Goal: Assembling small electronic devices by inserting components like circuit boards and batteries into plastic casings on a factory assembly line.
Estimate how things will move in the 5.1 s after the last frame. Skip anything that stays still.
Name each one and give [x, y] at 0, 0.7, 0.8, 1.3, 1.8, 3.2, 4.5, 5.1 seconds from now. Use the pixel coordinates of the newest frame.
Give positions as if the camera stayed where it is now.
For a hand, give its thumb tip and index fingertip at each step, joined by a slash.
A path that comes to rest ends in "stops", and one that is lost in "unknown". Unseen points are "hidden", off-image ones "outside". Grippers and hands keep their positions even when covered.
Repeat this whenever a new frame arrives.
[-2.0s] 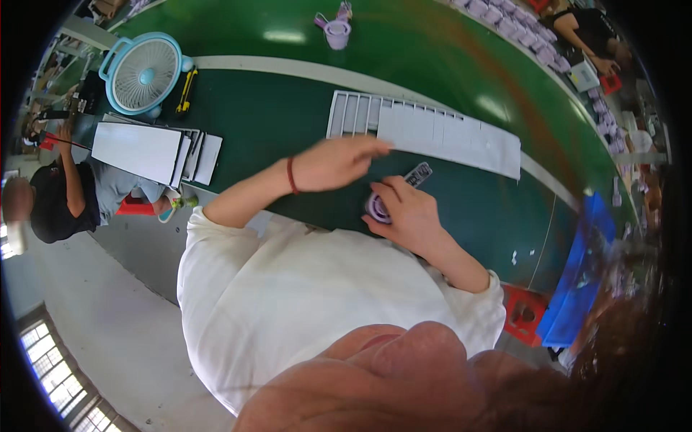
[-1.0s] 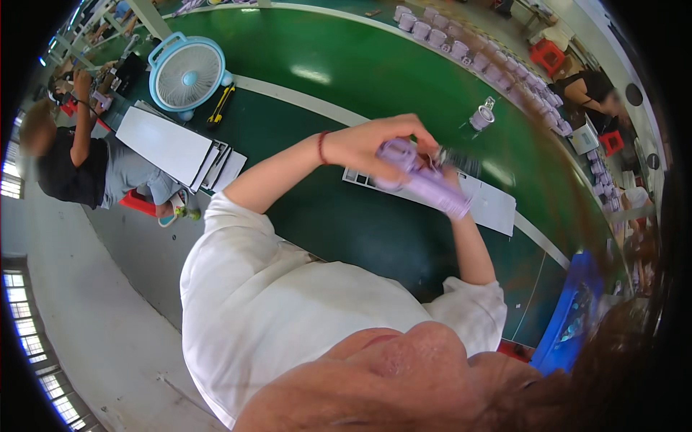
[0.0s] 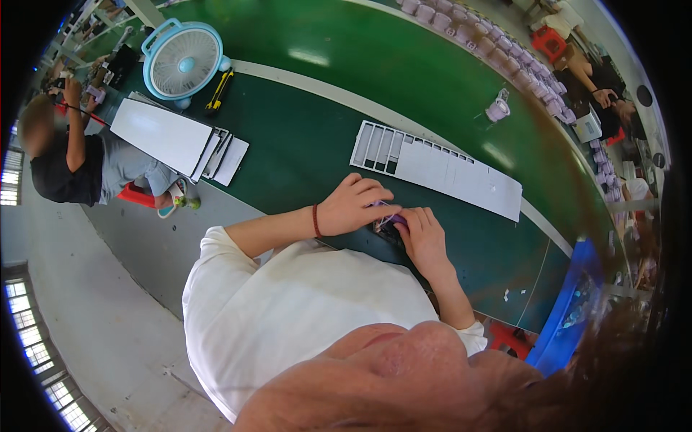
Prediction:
purple handheld fan assembly: [387, 214] [394, 219] [395, 219] [396, 222] [384, 212] [401, 210] [402, 211] [405, 204]
left hand: [375, 217]/[388, 209] [373, 222]/[380, 221] [373, 221]/[379, 220] [378, 221]/[395, 218] [385, 171]/[403, 161] [377, 234]/[386, 224] [381, 230]/[387, 224] [376, 224]/[386, 218]
right hand: [400, 226]/[398, 209] [399, 233]/[400, 225] [402, 233]/[402, 224] [416, 177]/[415, 169] [408, 143]/[410, 142] [417, 210]/[422, 208] [420, 216]/[420, 212] [430, 197]/[432, 191]

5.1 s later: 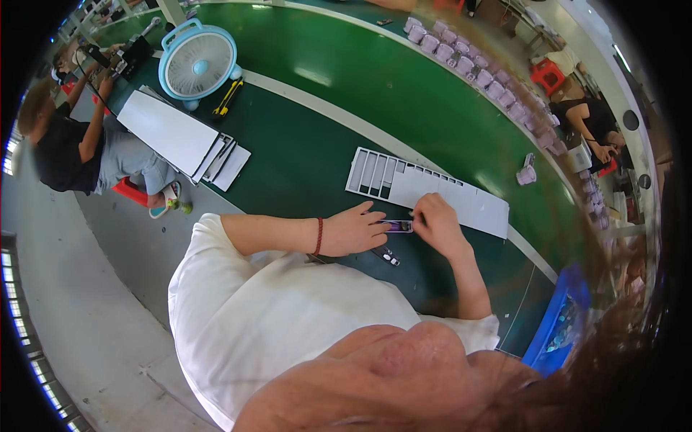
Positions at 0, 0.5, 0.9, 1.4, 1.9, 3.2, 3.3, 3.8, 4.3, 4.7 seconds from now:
purple handheld fan assembly: [395, 226] [396, 229] [397, 227] [389, 235] [390, 240] [388, 238] [389, 238] [388, 234] stops
left hand: [365, 242]/[376, 238] [375, 239]/[382, 234] [376, 232]/[381, 228] [373, 241]/[379, 236] [371, 243]/[382, 233] [368, 239]/[370, 235] [370, 239]/[372, 234] [369, 238]/[373, 231] [370, 238]/[389, 218] [368, 239]/[385, 221]
right hand: [419, 220]/[422, 214] [399, 258]/[409, 244] [385, 266]/[385, 249] [391, 261]/[391, 245] [400, 253]/[404, 235] [394, 254]/[401, 237] [395, 254]/[402, 238] [398, 254]/[400, 236] [392, 250]/[391, 233] [390, 251]/[389, 233]

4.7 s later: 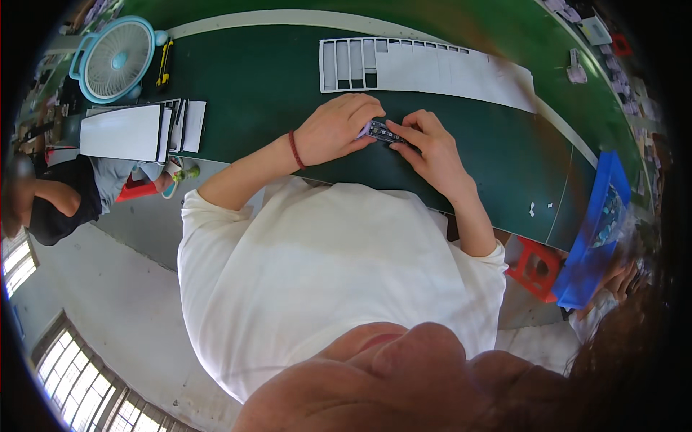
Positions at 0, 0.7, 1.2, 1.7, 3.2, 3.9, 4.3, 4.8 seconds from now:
purple handheld fan assembly: [377, 130] [321, 165] [213, 126] outside outside stops
left hand: [367, 140]/[380, 114] [377, 149]/[389, 121] [383, 107]/[392, 84] [379, 106]/[386, 97] [400, 114]/[405, 101] [398, 120]/[404, 112] [399, 117]/[404, 110] [388, 78]/[389, 65]
right hand: [398, 146]/[390, 126] [395, 155]/[403, 125] [413, 135]/[420, 98] [473, 4]/outside [408, 112]/[408, 106] [398, 134]/[395, 128] unknown

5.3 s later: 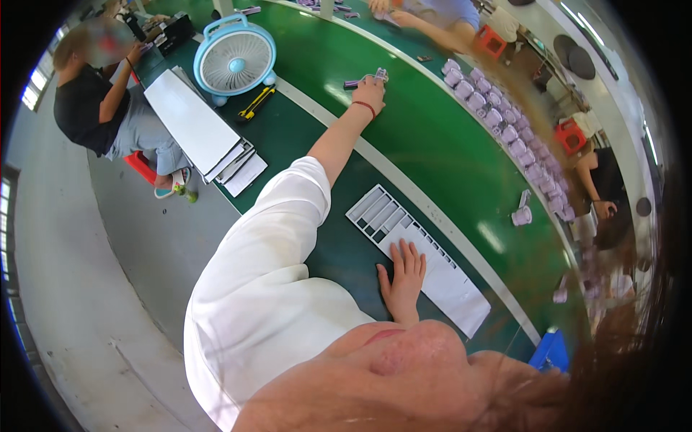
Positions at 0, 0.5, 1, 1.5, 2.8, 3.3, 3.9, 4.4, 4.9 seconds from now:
purple handheld fan assembly: [375, 80] [444, 183] [385, 291] [398, 278] [393, 281] [379, 276] [379, 276] [379, 276] [394, 280]
small black foam pad: hidden hidden hidden hidden hidden hidden hidden [418, 259] [407, 283]
left hand: [389, 106]/[382, 80] [431, 157]/[441, 164] [358, 287]/[392, 278] [368, 279]/[379, 276] [373, 286]/[379, 286] [368, 285]/[392, 277] [374, 242]/[389, 237] [371, 262]/[394, 248] [365, 293]/[376, 288]
right hand: [381, 267]/[394, 246] [407, 263]/[441, 250] [415, 303]/[418, 296] [410, 295]/[413, 275] [396, 296]/[401, 284] [408, 277]/[411, 266] [399, 226]/[402, 222] [421, 261]/[424, 261] [403, 286]/[408, 285]

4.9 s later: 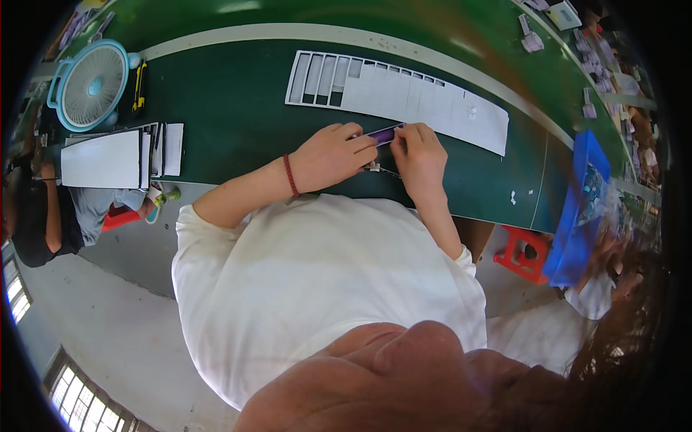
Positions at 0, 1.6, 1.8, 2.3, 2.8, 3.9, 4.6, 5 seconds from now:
purple handheld fan assembly: [379, 137] [385, 138] [372, 148] [370, 147] [368, 147] [374, 145] [376, 145] [381, 145]
left hand: [360, 168]/[368, 156] [362, 160]/[367, 147] [356, 155]/[359, 143] [347, 155]/[353, 149] [354, 155]/[362, 136] [362, 155]/[368, 145] stops
right hand: [397, 136]/[401, 132] [387, 168]/[389, 144] [392, 163]/[387, 142] [397, 164]/[396, 142] [388, 165]/[384, 144] [379, 169]/[384, 143] [397, 170]/[391, 153] [409, 169]/[397, 155]

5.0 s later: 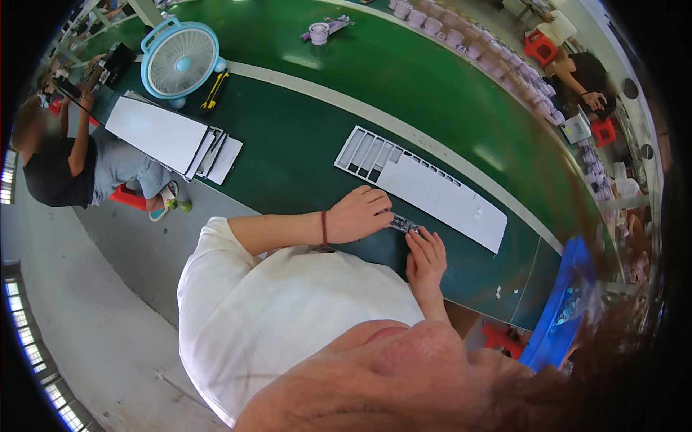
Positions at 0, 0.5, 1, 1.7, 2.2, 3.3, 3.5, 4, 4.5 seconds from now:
purple handheld fan assembly: [399, 224] [398, 223] [399, 161] [421, 57] [421, 57] hidden hidden hidden hidden
purple handheld fan assembly: [321, 32] [321, 32] [321, 32] [321, 32] [414, 80] [400, 208] [405, 209] [403, 212] [385, 214]
left hand: [383, 226]/[387, 220] [376, 229]/[390, 219] [376, 177]/[399, 151] [385, 47]/[370, 24] [396, 85]/[404, 71] [376, 231]/[384, 227] [372, 233]/[378, 229] [375, 234]/[383, 229] [371, 190]/[381, 181]
right hand: [415, 252]/[409, 236] [413, 251]/[411, 234] [442, 237]/[443, 225] [420, 238]/[419, 227] [424, 221]/[438, 204] [418, 215]/[413, 201] [418, 207]/[412, 196] [415, 225]/[414, 215] [397, 166]/[396, 162]

